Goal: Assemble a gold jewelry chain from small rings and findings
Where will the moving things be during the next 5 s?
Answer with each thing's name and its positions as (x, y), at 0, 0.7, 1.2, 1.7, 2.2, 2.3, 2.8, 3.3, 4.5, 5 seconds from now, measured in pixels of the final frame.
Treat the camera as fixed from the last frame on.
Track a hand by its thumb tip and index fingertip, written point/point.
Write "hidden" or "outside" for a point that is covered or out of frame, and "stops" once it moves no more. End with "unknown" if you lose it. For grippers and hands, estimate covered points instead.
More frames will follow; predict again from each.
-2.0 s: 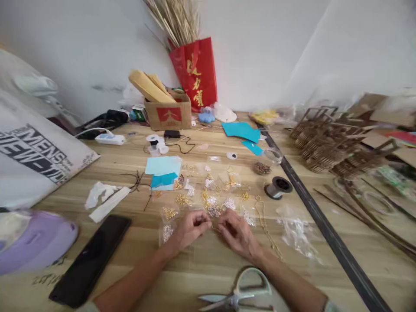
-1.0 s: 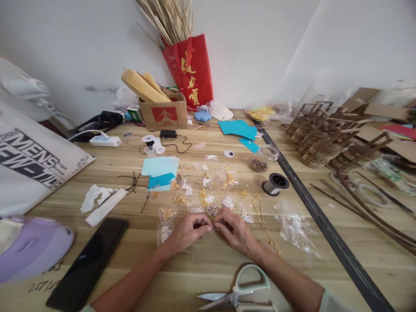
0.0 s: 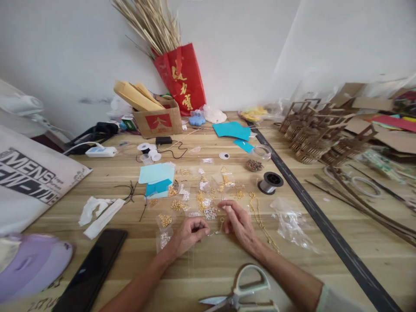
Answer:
right hand: (227, 207)/(219, 207) (216, 228)/(212, 229) (213, 227)/(211, 231) (213, 226)/(213, 230) (215, 226)/(214, 229) (215, 226)/(214, 229) (213, 228)/(212, 232) (213, 228)/(212, 234) stops

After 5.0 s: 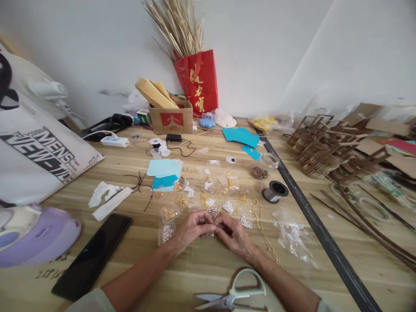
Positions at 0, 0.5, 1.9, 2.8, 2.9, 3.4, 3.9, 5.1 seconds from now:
right hand: (214, 228)/(214, 231) (214, 228)/(215, 232) (214, 228)/(214, 232) (214, 231)/(210, 232) (214, 231)/(209, 232) (221, 224)/(213, 225) (247, 197)/(237, 193) (212, 230)/(212, 227)

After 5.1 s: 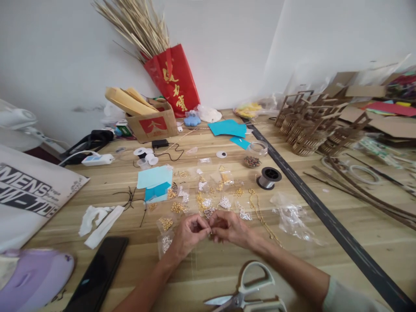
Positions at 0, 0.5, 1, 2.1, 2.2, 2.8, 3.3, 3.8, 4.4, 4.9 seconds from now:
right hand: (211, 233)/(210, 230) (211, 233)/(212, 229) (210, 232)/(212, 227) (210, 227)/(212, 229) stops

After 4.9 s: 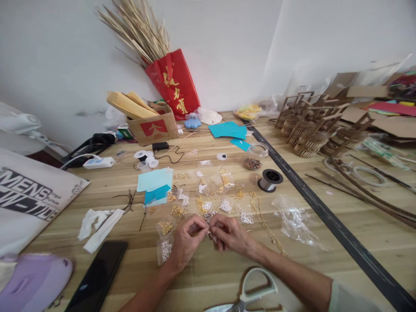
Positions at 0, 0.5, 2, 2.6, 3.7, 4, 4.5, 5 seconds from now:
left hand: (208, 229)/(205, 232) (208, 230)/(206, 232) (208, 224)/(205, 230) (205, 224)/(200, 232) (210, 232)/(206, 230) (210, 233)/(208, 232) stops
right hand: (210, 228)/(211, 232) (209, 232)/(211, 233) (211, 222)/(214, 229) (211, 222)/(215, 229) (211, 229)/(213, 235) (213, 233)/(209, 236) (212, 238)/(206, 237) (212, 237)/(209, 240)

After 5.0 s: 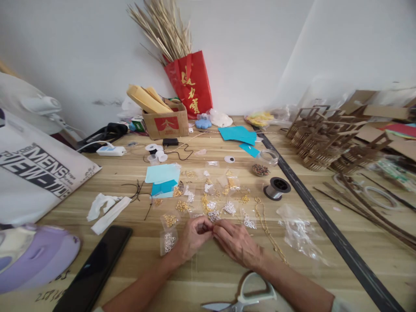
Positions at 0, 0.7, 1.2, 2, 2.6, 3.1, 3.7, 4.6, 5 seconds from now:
left hand: (216, 234)/(212, 235) (217, 228)/(212, 231) (214, 228)/(211, 231) (214, 227)/(212, 230) (214, 229)/(212, 225) (211, 229)/(213, 229) (211, 228)/(214, 234) (212, 233)/(218, 238) (210, 230)/(212, 234)

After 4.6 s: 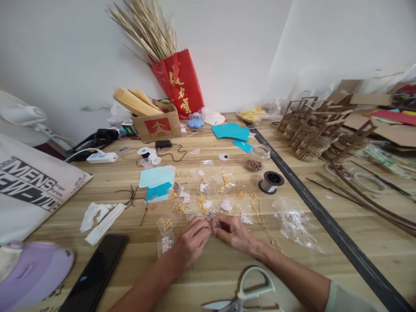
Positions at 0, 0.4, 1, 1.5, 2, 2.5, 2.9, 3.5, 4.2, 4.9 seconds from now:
left hand: (209, 233)/(214, 238) (207, 230)/(209, 233) (208, 228)/(209, 231) (207, 228)/(209, 230) (211, 230)/(211, 233) (207, 225)/(207, 228) (206, 222)/(205, 226) stops

